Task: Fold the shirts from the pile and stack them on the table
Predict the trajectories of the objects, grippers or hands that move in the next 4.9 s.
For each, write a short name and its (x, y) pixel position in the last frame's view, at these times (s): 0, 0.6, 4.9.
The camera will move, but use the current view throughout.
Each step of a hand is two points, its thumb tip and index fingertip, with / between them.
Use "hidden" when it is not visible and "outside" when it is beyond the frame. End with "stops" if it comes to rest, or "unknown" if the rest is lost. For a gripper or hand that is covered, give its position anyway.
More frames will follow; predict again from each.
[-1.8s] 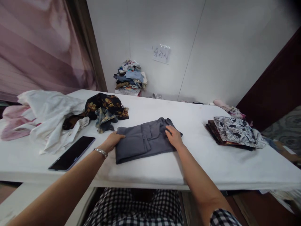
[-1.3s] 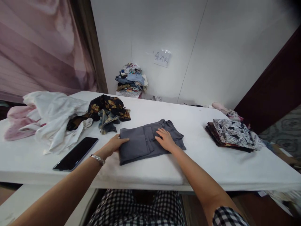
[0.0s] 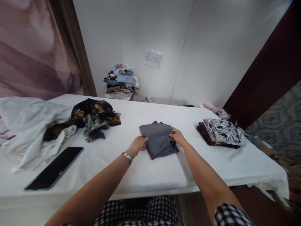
gray shirt: (159, 139) (158, 139) (220, 122)
left hand: (150, 137)/(145, 137) (150, 142)/(142, 134) (144, 154)/(145, 153)
right hand: (169, 135)/(169, 127) (168, 139)/(169, 130) (221, 126)/(230, 126)

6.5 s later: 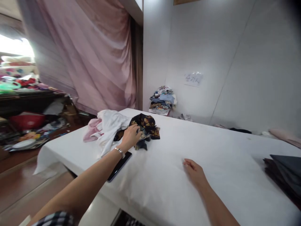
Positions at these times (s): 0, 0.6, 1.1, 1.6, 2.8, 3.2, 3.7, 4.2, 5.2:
black and gold floral shirt: (144, 124) (143, 123) (151, 123) (173, 141) (171, 151) (170, 155) (181, 171) (190, 167) (180, 151)
left hand: (141, 132)/(141, 129) (150, 125)/(146, 126) (186, 125)/(185, 126) (199, 163)/(201, 160) (210, 163)/(209, 165) (213, 162)/(216, 166) (209, 150)/(204, 146) unknown
right hand: (186, 164)/(184, 161) (185, 164)/(182, 162) (188, 160)/(196, 150) unknown

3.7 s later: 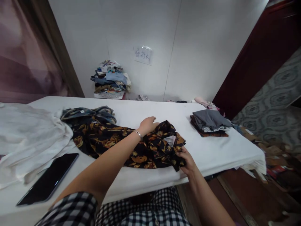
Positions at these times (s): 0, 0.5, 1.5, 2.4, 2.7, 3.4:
black and gold floral shirt: (139, 148) (145, 141) (136, 132) (143, 146) (141, 149) (143, 141)
right hand: (176, 155)/(175, 145) (184, 147)/(182, 137) (171, 140)/(166, 138) (172, 115)/(172, 116) (165, 121)/(167, 120) (179, 128)/(177, 128)

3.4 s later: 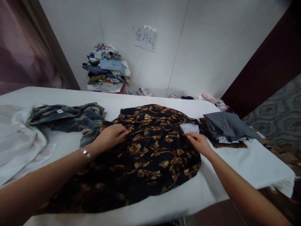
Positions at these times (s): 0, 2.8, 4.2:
black and gold floral shirt: (139, 154) (147, 150) (153, 151)
left hand: (129, 132)/(127, 135) (84, 184)/(93, 179) (122, 114)/(117, 111)
right hand: (188, 136)/(184, 134) (215, 146)/(212, 145) (172, 173)/(166, 162)

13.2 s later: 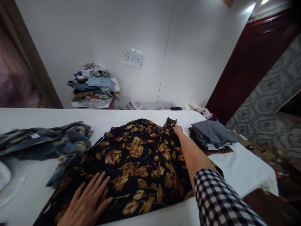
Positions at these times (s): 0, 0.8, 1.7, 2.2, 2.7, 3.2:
black and gold floral shirt: (134, 168) (136, 169) (135, 164) (132, 165) (135, 161) (136, 163)
left hand: (106, 198)/(112, 177) (90, 192)/(95, 183) unknown
right hand: (171, 125)/(172, 127) (166, 171)/(161, 161) (207, 181)/(200, 177) (219, 183)/(213, 172) (221, 179)/(214, 170) (220, 175)/(210, 161)

